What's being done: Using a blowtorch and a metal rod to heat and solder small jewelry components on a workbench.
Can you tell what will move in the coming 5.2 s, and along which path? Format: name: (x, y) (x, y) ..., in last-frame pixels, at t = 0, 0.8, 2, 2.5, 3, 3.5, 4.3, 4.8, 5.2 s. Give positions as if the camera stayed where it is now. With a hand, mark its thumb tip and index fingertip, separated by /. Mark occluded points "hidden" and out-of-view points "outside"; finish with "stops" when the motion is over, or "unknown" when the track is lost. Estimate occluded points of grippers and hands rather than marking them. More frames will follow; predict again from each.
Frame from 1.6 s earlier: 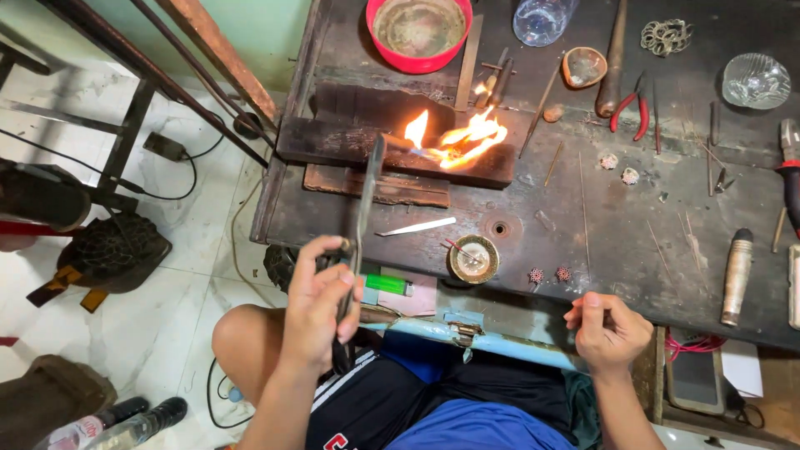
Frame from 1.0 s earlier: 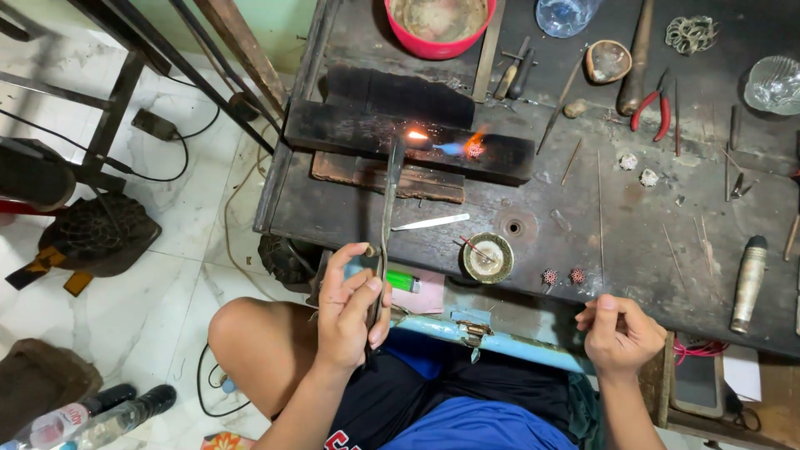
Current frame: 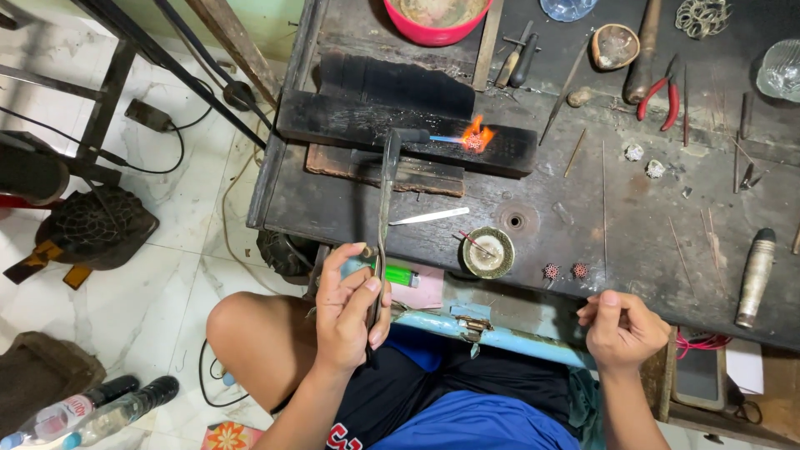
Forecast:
metal blowtorch: (382, 228) (379, 228) (368, 228) (360, 228) (371, 227) (371, 227) (376, 230) (394, 235) (398, 235)
left hand: (373, 281)/(365, 249) (369, 281)/(362, 248) (361, 280)/(352, 245) (356, 281)/(344, 250) (364, 279)/(354, 246) (363, 280)/(355, 247) (367, 281)/(358, 253) (382, 286)/(375, 256) (384, 286)/(378, 257)

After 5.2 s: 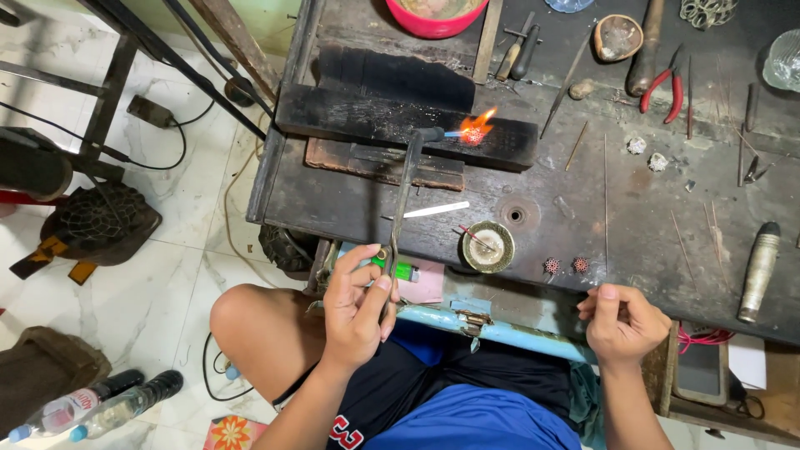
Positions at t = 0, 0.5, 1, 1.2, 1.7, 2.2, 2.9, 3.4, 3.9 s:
metal blowtorch: (398, 229) (389, 226) (361, 207) (358, 207) (364, 209) (369, 206) (372, 208) (463, 248) (527, 267)
left hand: (383, 280)/(378, 251) (376, 278)/(371, 252) (352, 255)/(344, 226) (348, 253)/(341, 220) (354, 255)/(347, 220) (358, 256)/(351, 221) (363, 260)/(355, 225) (451, 312)/(442, 289) (392, 282)/(400, 276)
right hand: (610, 283)/(594, 294) (611, 283)/(594, 295) (612, 284)/(594, 293) (612, 282)/(595, 293) (611, 283)/(593, 294) (611, 283)/(595, 295) (610, 283)/(593, 295) (519, 338)/(497, 306) (496, 348)/(491, 307)

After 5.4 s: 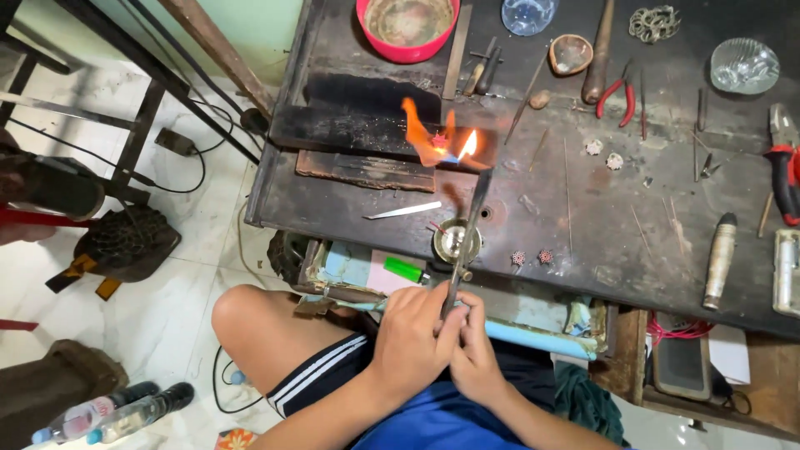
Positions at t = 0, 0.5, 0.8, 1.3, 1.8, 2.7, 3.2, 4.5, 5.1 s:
metal blowtorch: (465, 245) (485, 254) (483, 246) (476, 241) (477, 241) (474, 236) (474, 235) (490, 264) (484, 270)
green lighter: (404, 270) (404, 270) (404, 270) (404, 270) (404, 270) (404, 270) (404, 270) (412, 276) (441, 230)
left hand: (463, 311)/(453, 287) (448, 315)/(474, 287) (459, 303)/(479, 279) (453, 294)/(475, 272) (457, 293)/(475, 271) (451, 291)/(473, 266) (450, 291)/(474, 265) (398, 285)/(407, 282) (438, 187)/(453, 234)
right hand: (449, 326)/(451, 298) (550, 321)/(553, 292) (551, 311)/(549, 295) (549, 309)/(545, 294) (550, 307)/(546, 294) (551, 307)/(547, 295) (550, 307)/(546, 294) (449, 351)/(453, 304) (439, 364)/(441, 316)

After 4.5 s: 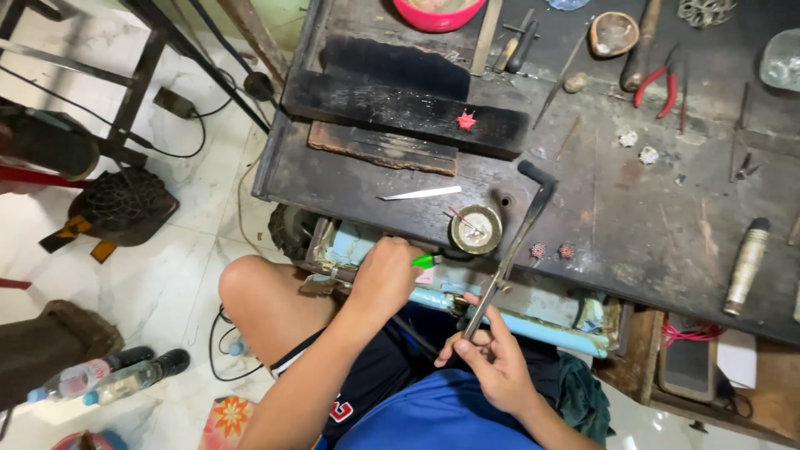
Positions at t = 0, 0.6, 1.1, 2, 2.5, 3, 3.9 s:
metal blowtorch: (510, 255) (504, 261) (511, 258) (492, 223) (501, 223) (498, 223) (515, 242)
green lighter: (424, 261) (466, 217) (441, 233) (404, 256) stops
left hand: (409, 269)/(418, 267) (468, 171)/(479, 223) (480, 218)/(465, 248) (460, 282)/(483, 261) (469, 279)/(495, 259) (470, 277)/(495, 258) (478, 295)/(509, 276)
right hand: (462, 341)/(468, 294) (451, 355)/(455, 305) (457, 347)/(464, 297) (545, 311)/(551, 277) (555, 300)/(557, 273) stops

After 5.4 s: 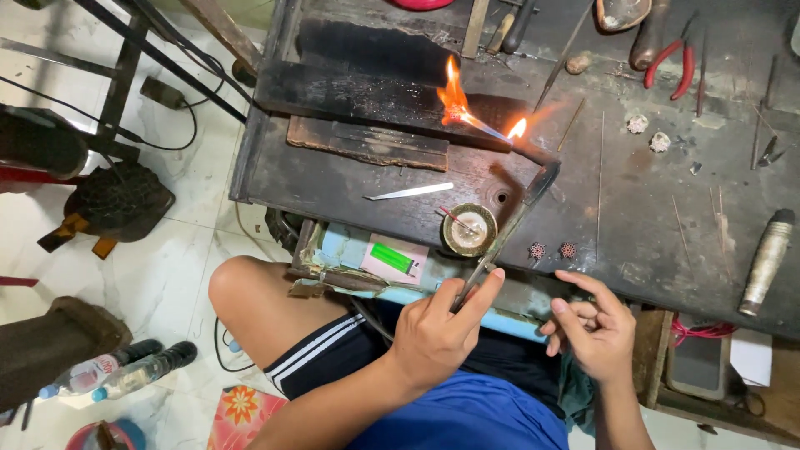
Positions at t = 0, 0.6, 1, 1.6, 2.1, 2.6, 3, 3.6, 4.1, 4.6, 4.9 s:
metal blowtorch: (500, 240) (504, 237) (497, 233) (479, 220) (501, 259) (497, 266) (494, 261) (501, 243) (485, 232) stops
green lighter: (394, 259) (394, 259) (394, 259) (394, 259) (403, 265) (406, 245) (485, 209) (392, 251) stops
left hand: (462, 296)/(499, 275) (458, 296)/(501, 273) (453, 294)/(495, 271) (452, 281)/(469, 254) (392, 268)/(400, 259) (411, 245)/(408, 242) (480, 185)/(490, 231) (397, 281)/(392, 263) (447, 293)/(464, 267) (453, 296)/(482, 274) (453, 294)/(480, 274)
right hand: (557, 303)/(558, 274) (556, 303)/(558, 274) (556, 304)/(558, 275) (457, 340)/(464, 285) (451, 334)/(461, 282) (451, 346)/(457, 293) (442, 347)/(446, 302) (466, 325)/(518, 262) (476, 350)/(507, 269) (571, 305)/(585, 270) (572, 307)/(584, 270)

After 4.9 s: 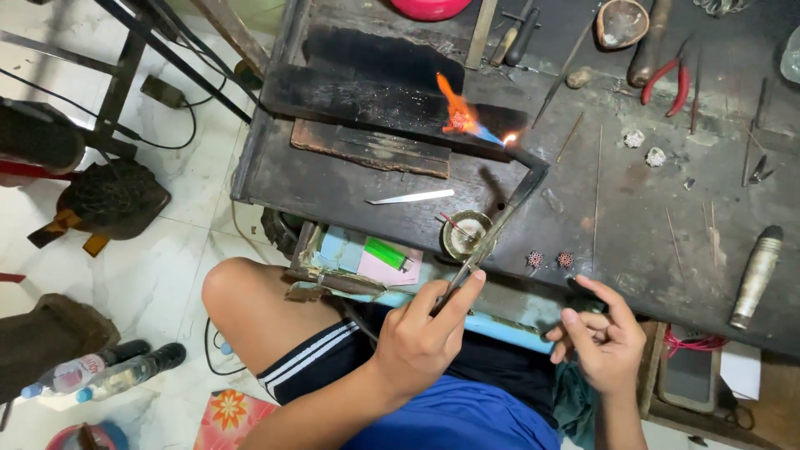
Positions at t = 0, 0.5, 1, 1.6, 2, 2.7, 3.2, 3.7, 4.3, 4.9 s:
metal blowtorch: (489, 238) (486, 237) (487, 237) (441, 213) (327, 190) (319, 187) (324, 186) (330, 185) (332, 187) (336, 188)
metal tweezers: (414, 196) (414, 196) (414, 196) (414, 196) (381, 199) (425, 229) (538, 134) (549, 123) (508, 117) (492, 109)
left hand: (451, 297)/(479, 277) (444, 297)/(478, 274) (445, 295)/(480, 274) (415, 271)/(425, 252) (322, 233)/(310, 209) (320, 232)/(305, 210) (323, 228)/(313, 211) (328, 228)/(319, 209) stops
right hand: (567, 313)/(580, 277) (567, 311)/(578, 276) (566, 312)/(579, 277) (525, 306)/(526, 291) (395, 216)/(389, 205) (443, 261)/(429, 254) (554, 138)/(548, 132) (554, 134)/(543, 121) (504, 129)/(503, 118) (500, 110)/(498, 111)

